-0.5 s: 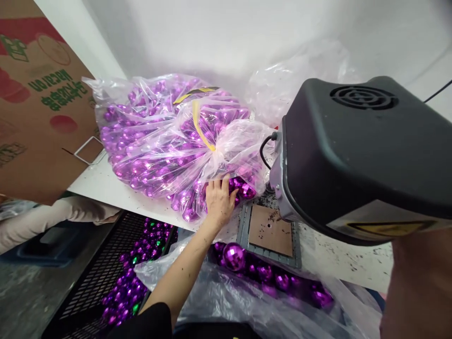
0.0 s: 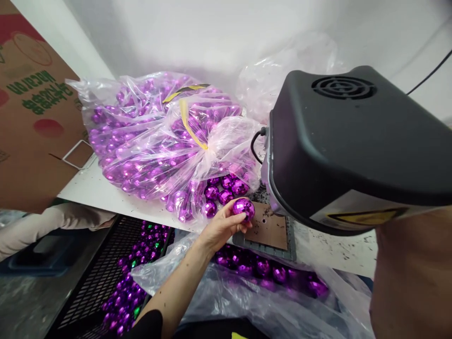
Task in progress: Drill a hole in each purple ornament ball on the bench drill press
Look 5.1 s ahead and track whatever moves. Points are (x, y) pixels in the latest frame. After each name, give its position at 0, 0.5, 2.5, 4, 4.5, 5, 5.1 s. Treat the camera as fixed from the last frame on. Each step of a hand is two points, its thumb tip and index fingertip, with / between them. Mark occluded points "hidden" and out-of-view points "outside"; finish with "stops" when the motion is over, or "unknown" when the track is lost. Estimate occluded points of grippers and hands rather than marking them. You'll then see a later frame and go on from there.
purple ornament ball: (243, 210) (252, 216) (269, 220) (264, 224) (256, 241) hidden hidden
purple ornament ball: (239, 188) (239, 188) (239, 188) (239, 188) (240, 187) (238, 207) (245, 212)
red drill press feed handle: hidden (448, 148) (403, 293) outside hidden hidden hidden
left hand: (247, 215)/(248, 202) (255, 217)/(255, 205) (279, 230)/(279, 213) (269, 234)/(269, 213) (241, 196)/(245, 185) (245, 214)/(236, 194) (247, 219)/(244, 197)

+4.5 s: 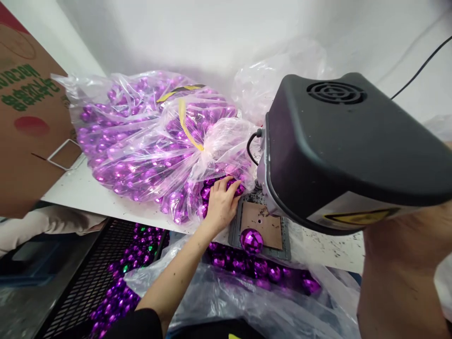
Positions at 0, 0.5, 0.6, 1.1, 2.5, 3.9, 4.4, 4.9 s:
purple ornament ball: (236, 187) (234, 208) (241, 213) (251, 215) (264, 220) (261, 234) hidden hidden
purple ornament ball: (231, 201) (231, 201) (231, 201) (231, 201) (231, 201) (231, 201) (227, 205) (261, 217)
left hand: (237, 196)/(241, 185) (241, 214)/(232, 195) (244, 219)/(240, 197) (258, 223)/(253, 203) (273, 230)/(271, 212) (264, 243)/(267, 223) (231, 211)/(229, 195) (262, 223)/(261, 209)

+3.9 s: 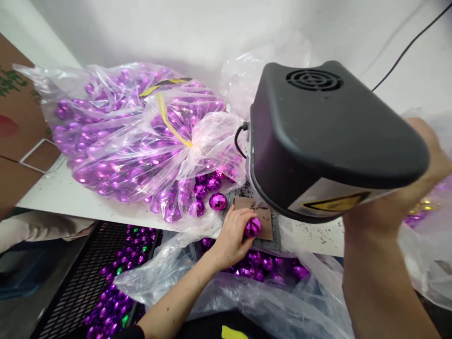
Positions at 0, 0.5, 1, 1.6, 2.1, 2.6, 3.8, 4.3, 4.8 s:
purple ornament ball: (218, 202) (218, 200) (247, 211) (253, 214) (256, 213) (256, 213) (253, 220) hidden hidden
red drill press feed handle: hidden hidden hidden (412, 135) (380, 205) (357, 254) (430, 183) (425, 173) (421, 165)
left hand: (255, 236)/(258, 216) (223, 206)/(220, 191) (253, 217)/(252, 203) (260, 222)/(260, 210) (262, 223)/(261, 204) (262, 222)/(261, 207) (256, 229)/(259, 210) (223, 197)/(225, 187) (233, 190)/(225, 172)

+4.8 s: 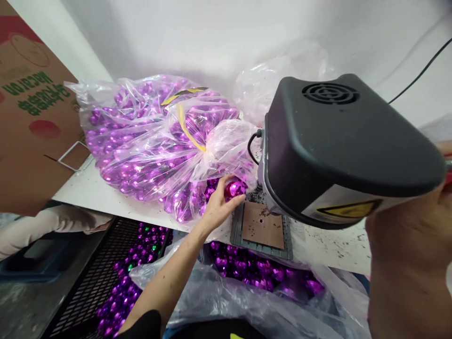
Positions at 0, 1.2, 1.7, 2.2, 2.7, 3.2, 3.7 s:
purple ornament ball: (236, 190) (266, 219) (266, 219) (266, 219) (266, 220) (262, 233) hidden
red drill press feed handle: (448, 177) (439, 147) (400, 215) (370, 265) (337, 255) outside hidden
left hand: (244, 194)/(237, 176) (271, 228)/(268, 215) (272, 229)/(271, 211) (274, 229)/(272, 208) (274, 229)/(271, 209) (261, 242)/(266, 222) (226, 196)/(233, 185)
right hand: (403, 152)/(378, 158) (396, 135)/(373, 152) unknown

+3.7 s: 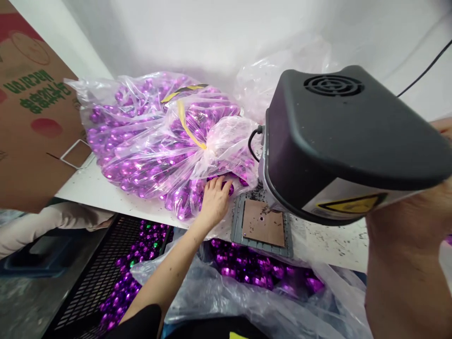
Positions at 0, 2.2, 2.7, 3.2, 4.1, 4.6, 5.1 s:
purple ornament ball: (227, 187) (266, 218) (266, 216) (266, 216) (266, 217) (260, 233) hidden
red drill press feed handle: hidden hidden hidden (374, 262) (324, 240) (349, 222) (385, 194)
left hand: (226, 193)/(233, 182) (276, 226)/(269, 210) (276, 228)/(269, 208) (276, 228)/(268, 209) (275, 228)/(269, 210) (263, 242)/(266, 219) (218, 195)/(221, 186)

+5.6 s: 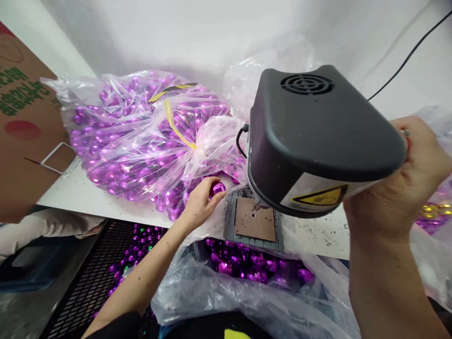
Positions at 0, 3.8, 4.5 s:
left hand: (221, 191)/(222, 184) (174, 210)/(162, 197) (231, 213)/(229, 197)

